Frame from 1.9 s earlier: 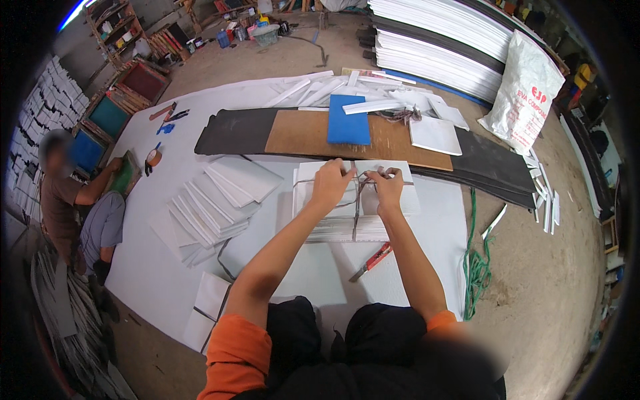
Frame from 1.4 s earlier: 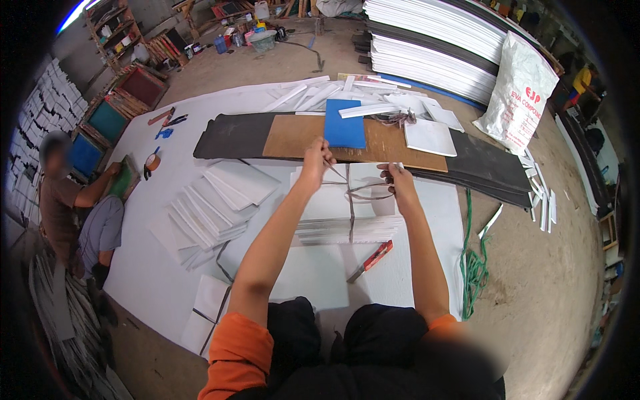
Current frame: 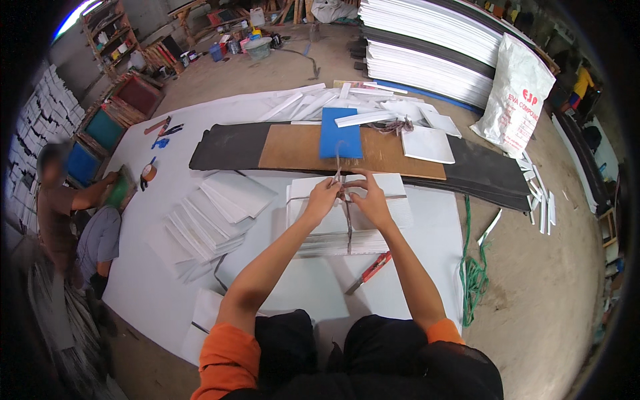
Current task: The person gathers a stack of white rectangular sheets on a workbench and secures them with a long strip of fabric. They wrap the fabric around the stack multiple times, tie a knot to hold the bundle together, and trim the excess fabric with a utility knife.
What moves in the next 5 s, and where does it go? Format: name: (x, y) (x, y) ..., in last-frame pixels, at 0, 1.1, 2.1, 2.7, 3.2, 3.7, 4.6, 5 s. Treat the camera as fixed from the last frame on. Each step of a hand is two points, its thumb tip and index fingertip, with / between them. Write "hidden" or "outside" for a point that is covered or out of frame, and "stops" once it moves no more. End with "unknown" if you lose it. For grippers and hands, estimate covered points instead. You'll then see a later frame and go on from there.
left hand: (341, 184)/(342, 187) (338, 190)/(339, 194) (335, 183)/(334, 188) (336, 185)/(336, 188) (341, 187)/(338, 192) (338, 193)/(330, 196) (326, 205)/(317, 203) (346, 194)/(350, 201)
right hand: (351, 193)/(358, 174) (345, 195)/(354, 176) (344, 193)/(348, 175) (347, 183)/(354, 160) (396, 181)/(403, 162) (369, 168)/(365, 181) (379, 193)/(383, 208) (365, 187)/(369, 206)

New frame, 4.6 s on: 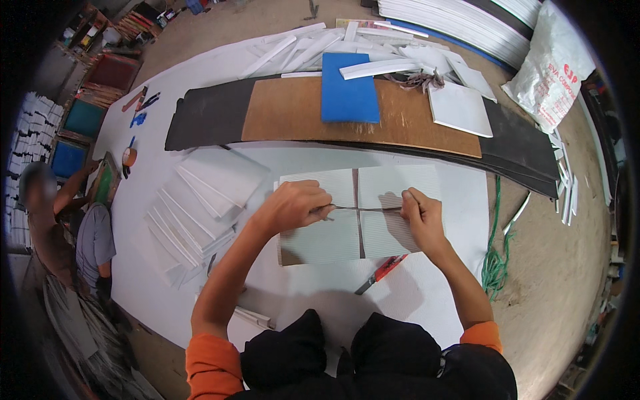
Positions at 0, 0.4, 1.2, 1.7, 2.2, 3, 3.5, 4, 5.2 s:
long grey-brown fabric strip: (358, 209) (360, 213) (355, 193) (356, 199) (359, 196) (364, 204) (359, 202) (358, 201) (362, 220)
red utility knife: (381, 273) (381, 273) (381, 273) (381, 273) (381, 273) (381, 273) (381, 273) (381, 273) (450, 263)
left hand: (330, 209)/(318, 205) (358, 197)/(363, 203) (345, 188)/(347, 190) (347, 198)/(340, 192) (354, 189)/(357, 187) (364, 191)/(351, 191) (338, 194)/(328, 196) (337, 186)/(323, 191) (327, 233)/(325, 187)
right hand: (405, 195)/(409, 213) (388, 200)/(391, 225) (366, 198)/(361, 168) (363, 198)/(372, 172) (368, 199)/(380, 175) (458, 179)/(461, 159) (428, 190)/(434, 182) (444, 182)/(449, 178) (445, 277)/(451, 261)

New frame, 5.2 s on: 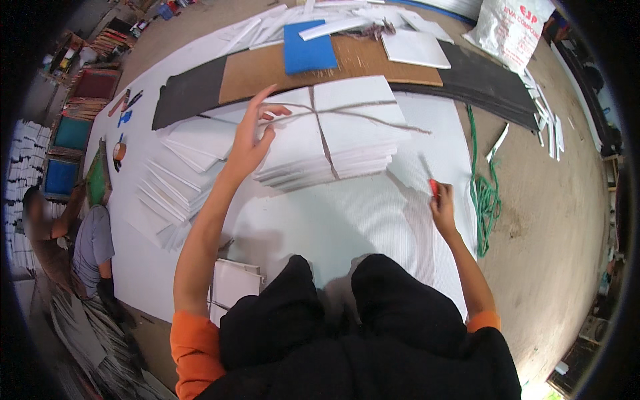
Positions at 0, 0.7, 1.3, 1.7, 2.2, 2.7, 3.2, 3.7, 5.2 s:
stack of white sheets: (325, 132) (325, 132) (325, 132) (325, 132) (325, 132) (325, 132) (321, 127) (324, 130) outside
long grey-brown fabric strip: (315, 112) (313, 106) (309, 107) (313, 109) (313, 109) (313, 109) (314, 110) (319, 123) outside
red utility knife: (431, 181) (409, 149) (318, 144) (299, 147) (426, 164) (395, 191) (389, 186) (389, 186) hidden
fabric strip offcut: hidden hidden hidden (278, 73) (385, 180) (344, 209) (331, 214) (331, 214) hidden
left hand: (287, 132)/(281, 95) (317, 87)/(315, 91) (294, 71)/(290, 90) (272, 53)/(275, 82) (363, 207)/(349, 197) (327, 212)/(329, 183) (255, 133)/(251, 131) (304, 127)/(297, 120) outside
right hand: (431, 199)/(434, 182) (408, 140)/(394, 137) (317, 131)/(311, 141) (298, 137)/(295, 143) (431, 156)/(418, 175) (393, 189)/(394, 185) (395, 109)/(395, 89) (324, 130)/(317, 104) outside

